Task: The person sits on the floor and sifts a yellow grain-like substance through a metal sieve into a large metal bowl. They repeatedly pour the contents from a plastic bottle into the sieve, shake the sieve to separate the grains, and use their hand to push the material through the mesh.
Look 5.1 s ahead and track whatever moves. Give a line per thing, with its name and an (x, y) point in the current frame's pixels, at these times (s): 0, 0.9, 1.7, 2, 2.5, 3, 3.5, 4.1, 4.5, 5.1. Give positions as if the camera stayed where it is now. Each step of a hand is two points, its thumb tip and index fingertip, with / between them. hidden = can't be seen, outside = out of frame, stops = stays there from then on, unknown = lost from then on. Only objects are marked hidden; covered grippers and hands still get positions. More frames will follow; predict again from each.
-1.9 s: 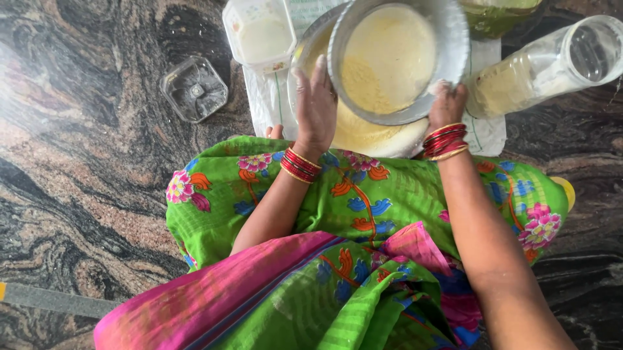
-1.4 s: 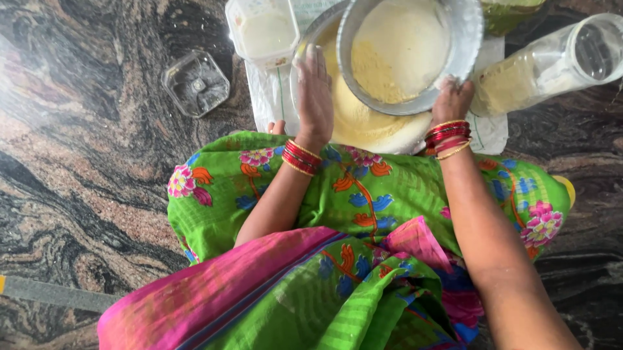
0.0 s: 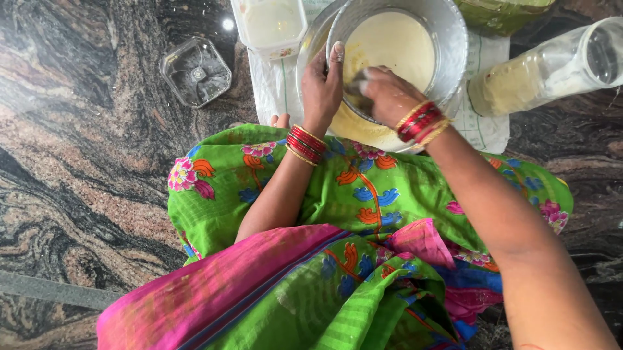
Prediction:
right hand: (378, 97)/(361, 81) (395, 82)/(394, 66) (383, 87)/(375, 72) (400, 85)/(407, 63) (374, 45)/(366, 32) (384, 93)/(385, 60) (371, 87)/(369, 81) (393, 86)/(390, 50) (362, 61)/(364, 43) (367, 87)/(359, 75)

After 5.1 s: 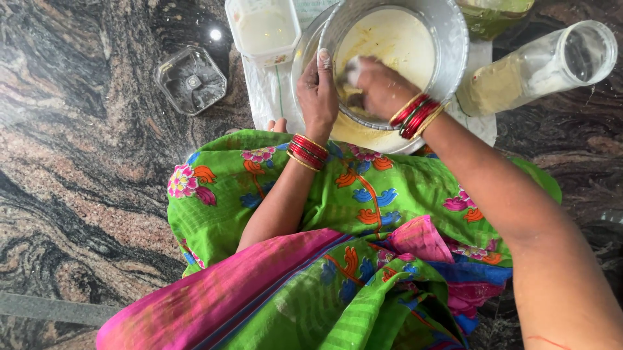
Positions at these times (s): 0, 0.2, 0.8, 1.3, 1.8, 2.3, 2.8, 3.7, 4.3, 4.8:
round metal sieve: (392, 58) (392, 53) (395, 58) (391, 56) (390, 60) (385, 55) (386, 57) (377, 49) (388, 56) (384, 51)
left hand: (323, 53)/(332, 58) (323, 52)/(321, 47) (325, 53)/(322, 46) (322, 53)/(324, 49) (326, 55)/(322, 48) (317, 51)/(327, 61) (320, 52)/(317, 44) (311, 52)/(322, 57) (319, 52)/(322, 51) (316, 48)/(321, 48)
right hand: (361, 90)/(353, 79) (385, 80)/(380, 74) (375, 47)/(371, 27) (399, 98)/(395, 82) (361, 102)/(357, 93) (370, 88)/(369, 68) (387, 73)/(384, 59) (403, 75)/(401, 62) (348, 72)/(345, 62) (384, 98)/(376, 83)

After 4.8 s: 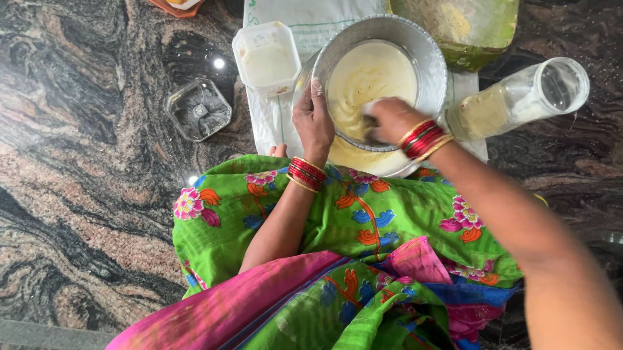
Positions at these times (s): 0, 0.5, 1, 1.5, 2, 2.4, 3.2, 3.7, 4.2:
round metal sieve: (379, 84) (376, 88) (374, 81) (373, 80) (374, 79) (377, 81) (372, 76) (373, 84) (378, 99)
right hand: (381, 125)/(372, 111) (358, 119)/(355, 113) (368, 100)/(375, 86) (402, 95)/(406, 83) (372, 101)/(366, 92) (379, 113)/(371, 104) (379, 108)/(375, 100) (369, 111)/(365, 111) (433, 95)/(432, 87)

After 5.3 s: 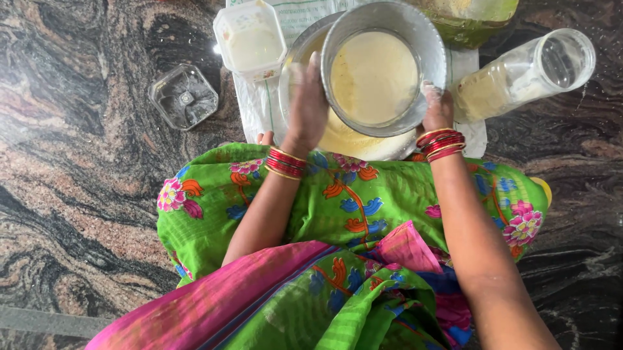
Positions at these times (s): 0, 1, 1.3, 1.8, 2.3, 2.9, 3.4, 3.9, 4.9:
round metal sieve: (382, 71) (382, 79) (391, 67) (396, 75) (409, 62) (403, 69) (380, 82) (391, 69) (379, 78)
left hand: (285, 67)/(310, 50) (298, 73)/(323, 56) (282, 76)/(300, 63) (266, 77)/(294, 63) (248, 74)/(278, 53) (245, 74)/(279, 50) (246, 75)/(283, 50) (247, 75)/(283, 51) (262, 73)/(295, 55)
right hand: (434, 83)/(432, 79) (428, 89)/(424, 86) (442, 84)/(439, 80) (452, 81)/(445, 75) (451, 78)/(449, 73) (447, 84)/(440, 79) (438, 85)/(430, 82) stops

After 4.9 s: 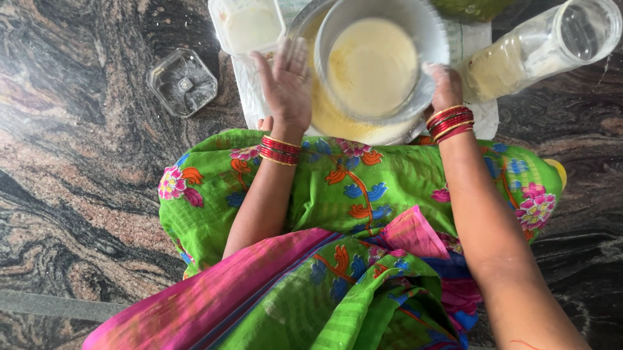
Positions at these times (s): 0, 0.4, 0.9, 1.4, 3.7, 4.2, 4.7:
left hand: (253, 58)/(289, 38) (271, 51)/(311, 34) (264, 55)/(300, 34) (263, 55)/(302, 31) (230, 36)/(260, 7) (231, 32)/(262, 5) (253, 32)/(279, 14)
right hand: (438, 65)/(428, 64) (426, 71)/(419, 71) (429, 62)/(425, 56) (429, 62)/(427, 55) unknown

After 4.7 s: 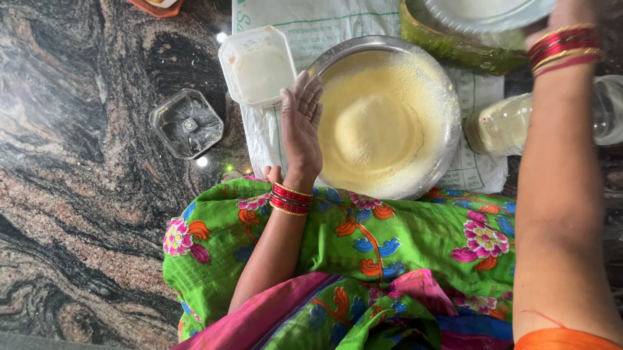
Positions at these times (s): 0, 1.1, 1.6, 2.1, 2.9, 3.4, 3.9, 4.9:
round metal sieve: hidden outside outside (495, 16) (362, 98) (355, 75) (349, 74) (380, 87)
clear plastic bottle of yellow flour: (547, 119) (547, 119) (547, 119) (547, 119) (547, 119) (544, 125) (538, 114) (513, 105)
left hand: (282, 95)/(304, 74) (334, 107)/(344, 88) (331, 102)/(345, 86) (351, 113)/(353, 91) (313, 114)/(316, 112) (324, 113)/(325, 111) (335, 118)/(325, 109) (359, 121)/(347, 120)

